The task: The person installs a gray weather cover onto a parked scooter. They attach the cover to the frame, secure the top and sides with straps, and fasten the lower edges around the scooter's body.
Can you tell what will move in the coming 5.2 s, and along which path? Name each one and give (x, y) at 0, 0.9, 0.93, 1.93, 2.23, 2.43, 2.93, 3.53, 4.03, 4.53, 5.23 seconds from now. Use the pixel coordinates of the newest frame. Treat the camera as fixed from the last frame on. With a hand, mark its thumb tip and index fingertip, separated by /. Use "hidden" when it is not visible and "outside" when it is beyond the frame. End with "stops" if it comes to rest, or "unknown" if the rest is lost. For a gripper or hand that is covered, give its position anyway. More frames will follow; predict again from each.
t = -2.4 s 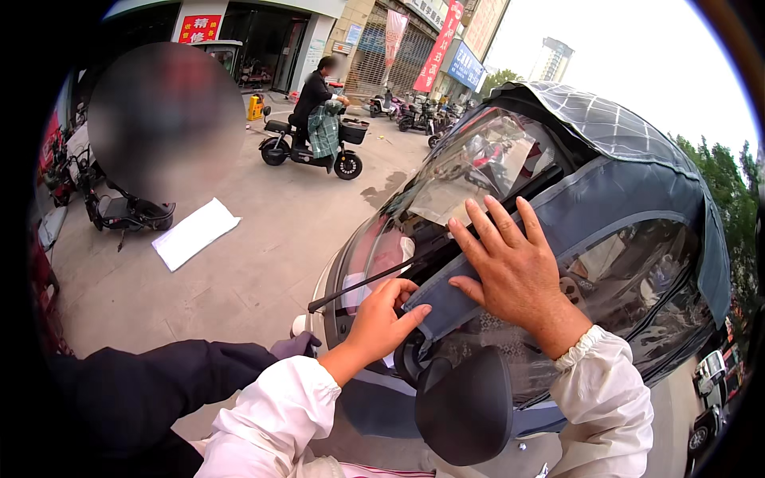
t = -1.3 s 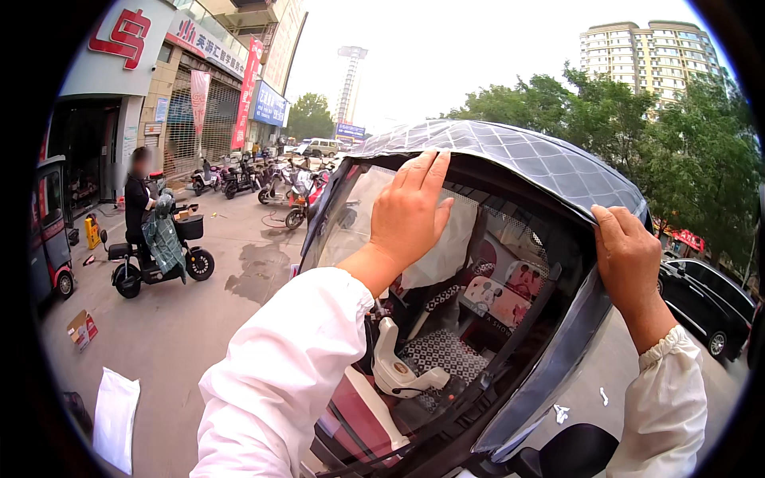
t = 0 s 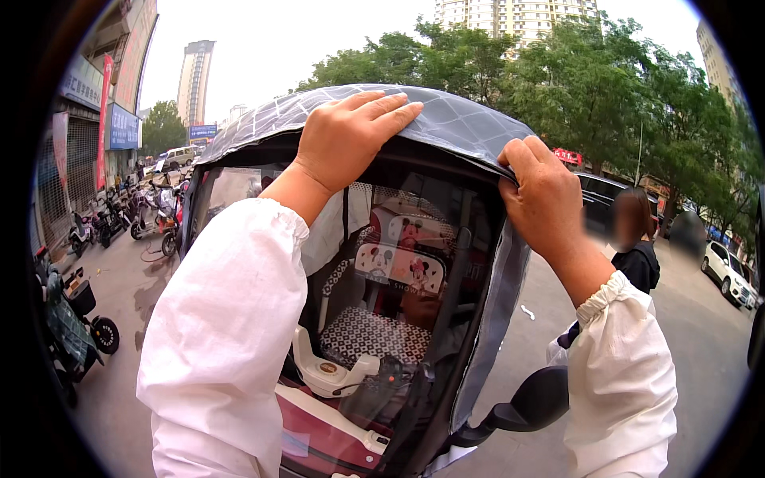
gray scooter weather cover: (436, 122) (430, 114) (433, 114) (458, 130) (461, 131) (462, 131) (466, 131) (470, 136) (474, 136) stops
left hand: (389, 119)/(415, 104) (460, 181)/(473, 161) (470, 184)/(476, 168) (501, 192)/(494, 186) (502, 187)/(496, 183) (502, 187)/(497, 185) (502, 190)/(497, 188) (503, 195)/(495, 197) (502, 193)/(495, 193) (493, 190)/(489, 183) (503, 187)/(488, 179)
right hand: (507, 171)/(507, 166) (514, 183)/(513, 176) (517, 182)/(515, 177) (523, 186)/(515, 178) (525, 187)/(517, 179) (525, 188)/(519, 181) (527, 190)/(520, 183) (526, 191)/(521, 182) (531, 191)/(524, 186) (523, 192)/(517, 183) (521, 176)/(515, 167)

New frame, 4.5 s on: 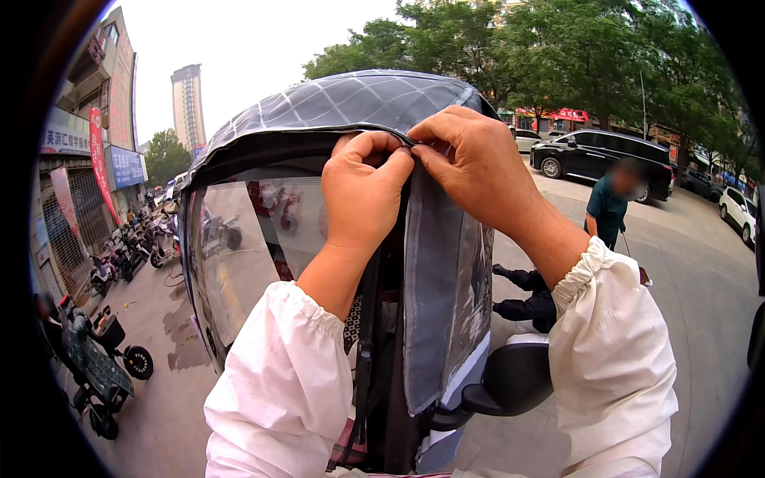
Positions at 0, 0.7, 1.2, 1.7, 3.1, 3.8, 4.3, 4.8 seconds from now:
gray scooter weather cover: (365, 103) (369, 104) (370, 110) (335, 111) (229, 136) (234, 133) (224, 137) (216, 145)
white adhesive backing strip: hidden (401, 143) (380, 152) (335, 151) (248, 164) (199, 177) (193, 182) (188, 201)
left hand: (403, 153)/(401, 147) (411, 147)/(398, 143) (369, 160)/(360, 163) (325, 165)/(317, 169) (307, 155)/(294, 158) (219, 181)/(213, 189) (186, 206)/(181, 208) (162, 237)/(159, 242)
right hand: (427, 148)/(422, 139) (424, 131)/(421, 123) (424, 138)/(421, 130) (434, 145)/(431, 140) (303, 199)/(312, 189) (276, 168)/(265, 143) (255, 137)/(256, 135) (241, 161)/(245, 134)

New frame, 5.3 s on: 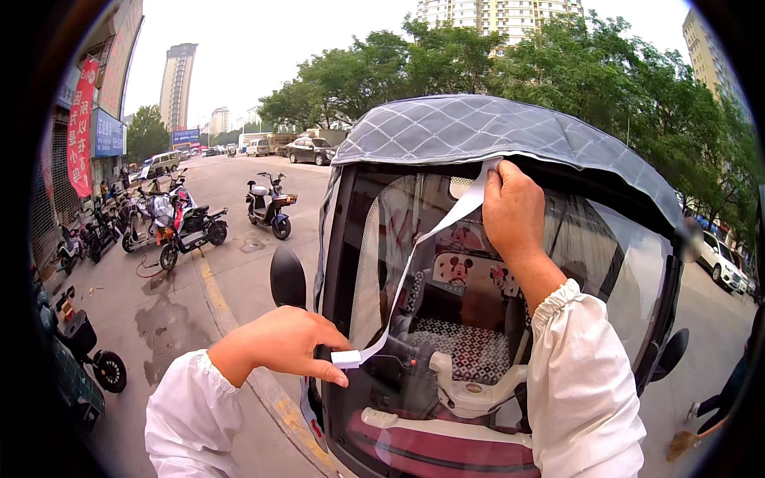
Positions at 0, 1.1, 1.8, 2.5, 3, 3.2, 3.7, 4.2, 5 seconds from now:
gray scooter weather cover: (490, 131) (509, 129) (502, 126) (465, 127) (454, 121) (453, 123) (448, 118) (463, 128) (496, 129)
white adhesive backing strip: (418, 243) (431, 253) (302, 227) (284, 410) hidden hidden hidden hidden hidden
left hand: (343, 362)/(339, 345) (380, 130)/(384, 127) (393, 131)/(400, 128) (348, 169)/(365, 146) (349, 164)/(366, 150) (351, 166)/(370, 153) (357, 162)/(374, 152) (365, 172)/(383, 163) (347, 169)/(364, 161)
right hand: (489, 171)/(497, 180) (472, 181)/(475, 180) (302, 305)/(302, 278) (365, 341)/(363, 316) (469, 152)/(464, 141) (470, 161)/(463, 150) (467, 137)/(465, 134) (476, 169)/(476, 169) (475, 178)/(474, 166)

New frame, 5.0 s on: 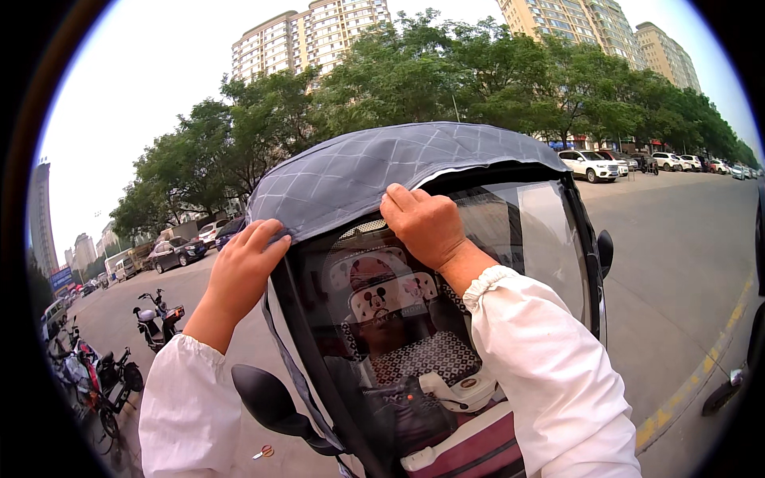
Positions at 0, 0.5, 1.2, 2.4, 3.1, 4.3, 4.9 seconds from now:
gray scooter weather cover: (400, 160) (401, 156) (437, 149) (474, 151) (476, 147) (515, 145) (517, 151)
left hand: (268, 256)/(285, 240) (379, 206)/(378, 164) (408, 214)/(425, 182) (474, 201)/(477, 179) (516, 177)/(516, 177) (547, 194)/(550, 173) (560, 191)/(562, 170)
right hand: (397, 212)/(392, 202) (452, 180)/(440, 159) (460, 192)/(451, 171) (520, 190)/(507, 169) (546, 170)/(538, 157) (567, 181)/(563, 172) (567, 191)/(565, 172)

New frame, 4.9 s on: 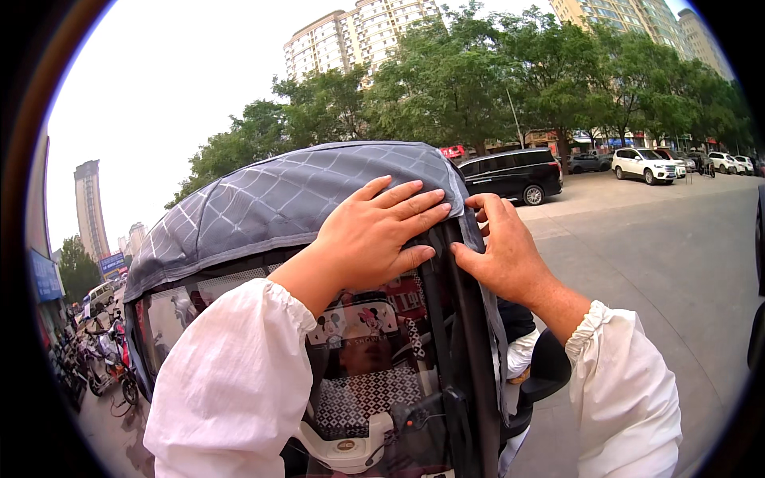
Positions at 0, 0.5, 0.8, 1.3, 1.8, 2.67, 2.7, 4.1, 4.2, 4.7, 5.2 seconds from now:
gray scooter weather cover: (305, 191) (308, 191) (317, 195) (302, 193) (303, 194) (317, 195) (313, 195) (199, 227) (202, 225) (188, 231) (168, 247)
left hand: (427, 248)/(446, 202) (435, 230)/(447, 197) (438, 210)/(440, 200) (438, 232)/(453, 199) (445, 217)/(449, 195) (433, 237)/(456, 217) (435, 239)/(456, 217) (215, 304)/(199, 258) (214, 303)/(198, 257) (198, 298)/(164, 266) (167, 300)/(144, 289)
right hand: (460, 244)/(473, 202) (465, 223)/(469, 215) (458, 248)/(465, 209) (476, 217)/(473, 196) (467, 220)/(469, 212) (471, 228)/(472, 215) (471, 227)/(471, 206) (280, 280)/(281, 224) (287, 286)/(289, 233) (267, 271)/(262, 196) (215, 297)/(194, 233)

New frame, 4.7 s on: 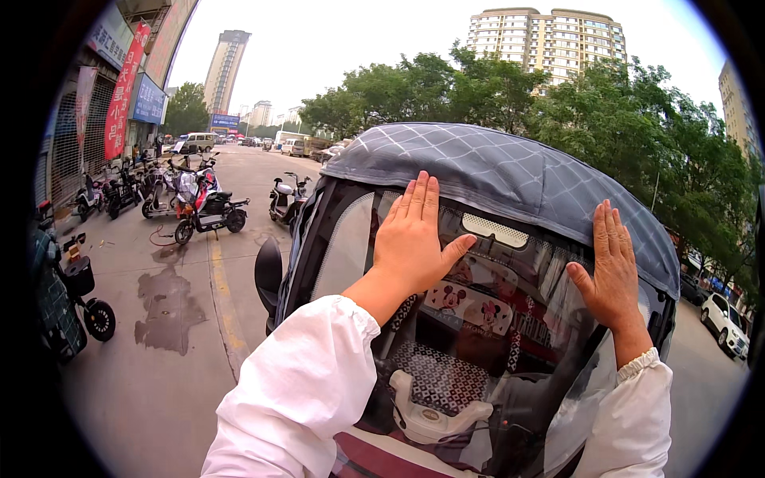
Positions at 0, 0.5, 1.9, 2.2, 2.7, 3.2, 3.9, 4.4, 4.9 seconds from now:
gray scooter weather cover: (508, 173) (462, 166) (570, 198) (597, 216) (613, 225) (615, 230) (646, 289) stops
left hand: (473, 238)/(434, 178) (400, 208)/(359, 176) (436, 276)/(431, 224) (590, 419)/(609, 367) (641, 369)/(634, 361) (601, 440)/(606, 427) (592, 452)/(589, 445) (594, 448)/(591, 443) (581, 449)/(580, 446)
right hand: (566, 260)/(599, 205) (493, 248)/(520, 182) (619, 419)/(629, 410) (613, 431)/(624, 414) (594, 439)/(620, 414) (600, 440)/(599, 436) (605, 447)/(600, 441) (603, 448)/(600, 441) (597, 450)/(595, 443)

